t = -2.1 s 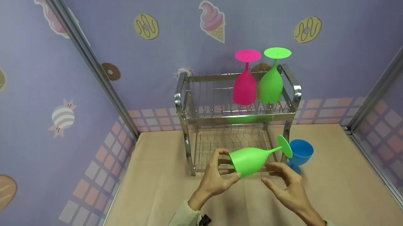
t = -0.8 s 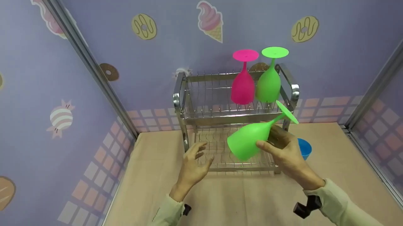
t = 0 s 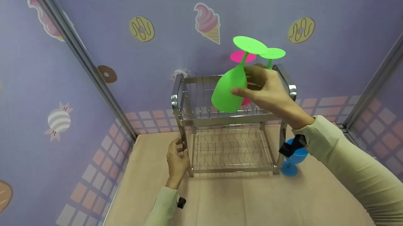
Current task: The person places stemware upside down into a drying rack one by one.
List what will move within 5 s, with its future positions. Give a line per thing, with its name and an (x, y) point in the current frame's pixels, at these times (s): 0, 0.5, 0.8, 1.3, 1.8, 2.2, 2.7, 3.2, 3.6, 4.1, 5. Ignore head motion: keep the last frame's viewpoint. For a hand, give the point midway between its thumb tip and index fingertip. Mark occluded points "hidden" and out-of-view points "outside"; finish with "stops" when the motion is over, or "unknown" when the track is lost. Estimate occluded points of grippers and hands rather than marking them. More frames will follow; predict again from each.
green plastic wine glass: (233, 84) (216, 77) (213, 80) (214, 84) stops
right hand: (230, 78) (212, 71) (208, 75) (211, 80) (212, 80) (215, 80) (227, 79) (259, 85) (290, 103) (309, 130) (297, 156)

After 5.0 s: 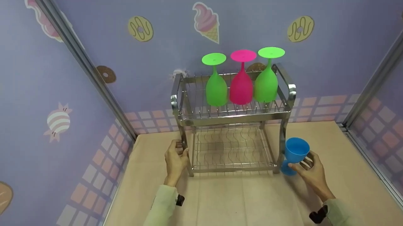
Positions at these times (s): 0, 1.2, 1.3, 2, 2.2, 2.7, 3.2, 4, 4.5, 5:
blue plastic wine glass: (295, 153) (303, 152) (305, 151) (291, 156) (282, 159) (270, 163) (260, 165) (255, 166) (254, 161) (256, 164)
left hand: (184, 143) (183, 144) (182, 144) (195, 149) (202, 151) (221, 157) (237, 160) (240, 161) (235, 160) (237, 163)
right hand: (297, 155) (300, 152) (302, 152) (290, 156) (284, 158) (271, 161) (259, 163) (256, 167) (258, 169) (261, 158)

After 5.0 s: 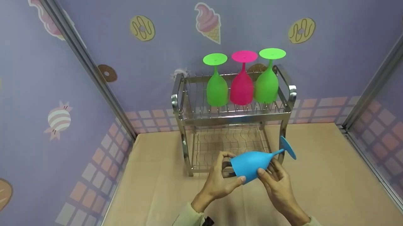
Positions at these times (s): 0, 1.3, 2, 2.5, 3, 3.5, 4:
blue plastic wine glass: (256, 164) (238, 111) (204, 85) (191, 83) (189, 86) stops
left hand: (237, 163) (184, 144) stops
right hand: (261, 158) (237, 105) (201, 78) (188, 77) (187, 79) (187, 81) (189, 80)

